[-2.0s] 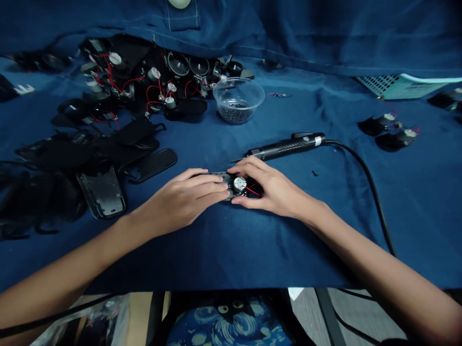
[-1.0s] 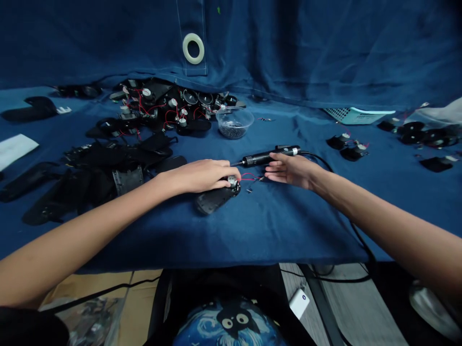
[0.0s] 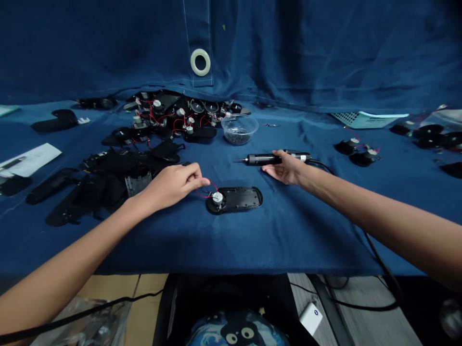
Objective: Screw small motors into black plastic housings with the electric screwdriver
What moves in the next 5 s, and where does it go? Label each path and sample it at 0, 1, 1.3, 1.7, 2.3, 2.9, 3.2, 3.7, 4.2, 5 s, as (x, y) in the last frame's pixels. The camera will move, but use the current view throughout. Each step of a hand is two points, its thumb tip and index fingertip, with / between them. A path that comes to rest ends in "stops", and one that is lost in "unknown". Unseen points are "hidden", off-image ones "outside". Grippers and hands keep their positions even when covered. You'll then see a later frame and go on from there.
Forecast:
black corded electric screwdriver: (282, 156) (308, 145) (309, 147) (306, 152) (297, 155) (293, 156) (291, 157) (286, 159) (279, 161) (277, 163)
tiny black screw: hidden hidden hidden (236, 134) (228, 159) (228, 150) (222, 157) (232, 163) (236, 168) (238, 168)
left hand: (209, 180)/(197, 184) (236, 136)/(236, 137) (243, 125)/(243, 126) (235, 130)/(232, 136) (224, 157)/(225, 159) (221, 160)/(232, 146) (220, 158)/(222, 152) (227, 164)/(235, 158) (231, 168)/(233, 168) (233, 171)/(236, 169)

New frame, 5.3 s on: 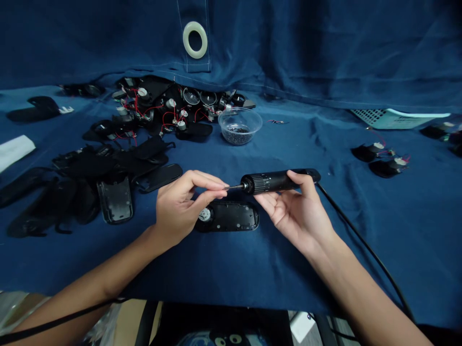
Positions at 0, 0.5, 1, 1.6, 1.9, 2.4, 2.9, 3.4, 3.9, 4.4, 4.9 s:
black plastic housing with small motor and red wires: (227, 216) (227, 216) (227, 216) (224, 216) (224, 215) (239, 212) stops
black corded electric screwdriver: (279, 181) (280, 180) (280, 180) (341, 166) (330, 167) (370, 154) (348, 140) (326, 141) (300, 131) (291, 131) (277, 126)
tiny black screw: (227, 188) (221, 187) (222, 188) (248, 166) (243, 169) (251, 166) (242, 166) (234, 207) hidden hidden hidden
left hand: (222, 190)/(221, 190) (226, 196)/(220, 178) (216, 187)/(217, 189) (213, 229)/(216, 201) (213, 234)/(215, 198) (224, 231)/(231, 200) (221, 230)/(228, 200) stops
right hand: (284, 173)/(270, 175) (284, 174)/(267, 175) (284, 173)/(271, 177) (355, 155)/(333, 165) (341, 157)/(318, 165) (370, 140)/(346, 154) (350, 121)/(338, 133) (305, 140)/(301, 148) (266, 143)/(266, 147) (251, 149)/(257, 152) (222, 168)/(231, 148)

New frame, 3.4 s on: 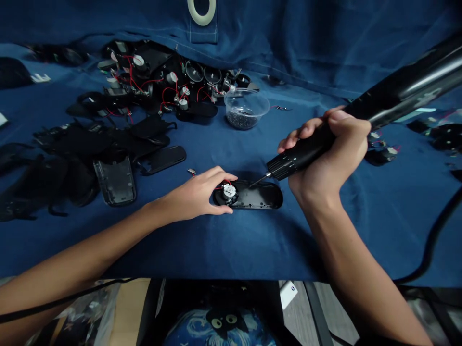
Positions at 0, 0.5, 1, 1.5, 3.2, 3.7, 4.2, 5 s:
black corded electric screwdriver: (361, 113) (339, 100) (331, 100) (319, 92) (297, 77) (295, 77) (299, 80) (297, 85)
right hand: (336, 114)/(331, 122) (296, 115)/(295, 121) (280, 122)/(283, 126) (247, 141)/(255, 122) (224, 143)/(253, 109) (218, 146)/(236, 111) (227, 141)/(251, 110) (219, 151)/(243, 112)

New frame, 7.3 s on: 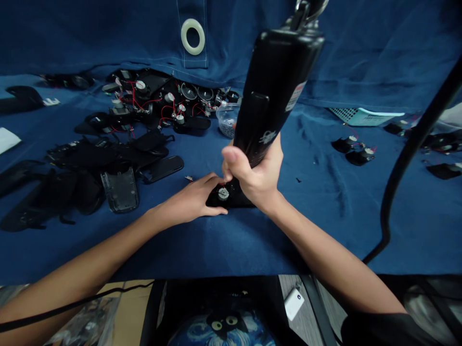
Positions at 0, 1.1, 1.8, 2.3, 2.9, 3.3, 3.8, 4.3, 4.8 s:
black corded electric screwdriver: hidden (265, 105) (268, 107) (266, 106) (286, 118) (275, 115) (283, 118) (259, 118) (284, 122)

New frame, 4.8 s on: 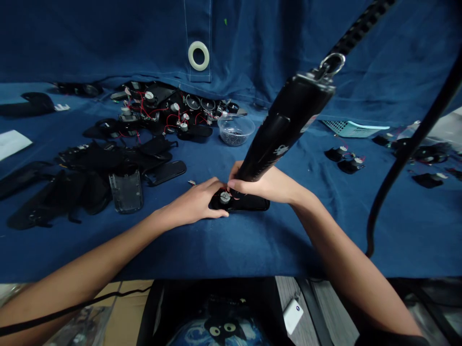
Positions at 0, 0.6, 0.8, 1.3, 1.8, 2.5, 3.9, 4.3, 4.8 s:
black plastic housing with small motor and red wires: (240, 202) (239, 202) (239, 202) (239, 202) (240, 202) (240, 202) (243, 200) (243, 200) (235, 181)
black corded electric screwdriver: (279, 133) (280, 134) (281, 134) (271, 133) (260, 129) (274, 135) (294, 136) (282, 159) (278, 159)
left hand: (229, 213)/(229, 192) (228, 213)/(230, 192) (228, 213)/(229, 192) (228, 213)/(230, 190) (228, 213)/(230, 189) (228, 214)/(229, 193) (229, 215)/(234, 190) (230, 215)/(235, 191) (221, 194)/(218, 164)
right hand: (229, 185)/(231, 186) (229, 185)/(232, 186) (230, 187)/(232, 187) (229, 185)/(231, 187) (226, 186)/(230, 187) (231, 188)/(232, 187) (258, 157)/(253, 164) (271, 152)/(258, 161) (264, 162)/(257, 167)

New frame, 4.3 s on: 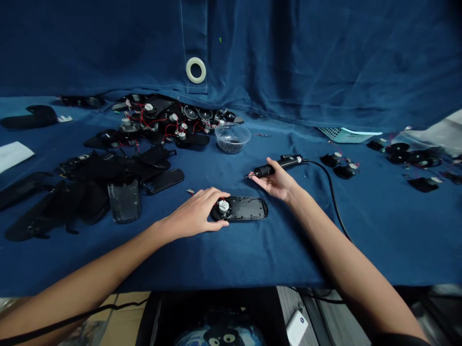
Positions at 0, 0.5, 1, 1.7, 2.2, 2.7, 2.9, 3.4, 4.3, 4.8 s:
black plastic housing with small motor and red wires: (240, 209) (231, 190) (227, 187) (223, 178) (219, 179) (220, 181) (219, 180) (225, 176) (188, 137) (190, 127)
blue curtain with white eyelet: (236, 62) (236, 62) (236, 62) (236, 62) (236, 62) (236, 62) (236, 62) (236, 62) (236, 62) (240, 18)
left hand: (227, 223)/(231, 199) (218, 203)/(214, 173) (213, 191)/(210, 173) (214, 188)/(198, 165) (209, 186)/(198, 163) (209, 187)/(199, 162) (209, 186)/(199, 162) (213, 185)/(203, 161) (191, 142)/(185, 132) (190, 133)/(182, 118)
right hand: (267, 160)/(255, 168) (260, 169)/(254, 175) (248, 184)/(237, 169) (234, 188)/(231, 188) (229, 193)/(227, 191) (229, 194)/(227, 194) (228, 194)/(226, 193) (238, 184)/(233, 183) (210, 92)/(212, 102) (210, 70)/(207, 74)

